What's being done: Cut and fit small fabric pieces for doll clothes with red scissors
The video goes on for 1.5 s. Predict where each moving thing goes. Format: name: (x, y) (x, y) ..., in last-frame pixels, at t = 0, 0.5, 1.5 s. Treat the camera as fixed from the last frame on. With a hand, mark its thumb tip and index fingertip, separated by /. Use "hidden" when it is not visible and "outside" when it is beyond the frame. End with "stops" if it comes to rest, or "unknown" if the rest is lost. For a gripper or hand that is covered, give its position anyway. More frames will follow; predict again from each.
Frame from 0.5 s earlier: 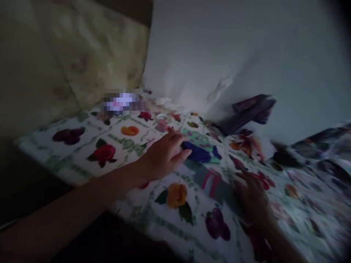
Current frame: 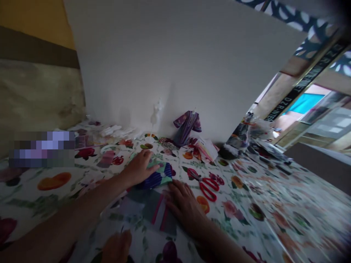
left hand: (158, 165)/(156, 156) (160, 187)/(162, 172) (156, 185)/(164, 172)
right hand: (167, 203)/(167, 186) (174, 203)/(174, 182) (194, 148)/(198, 143)

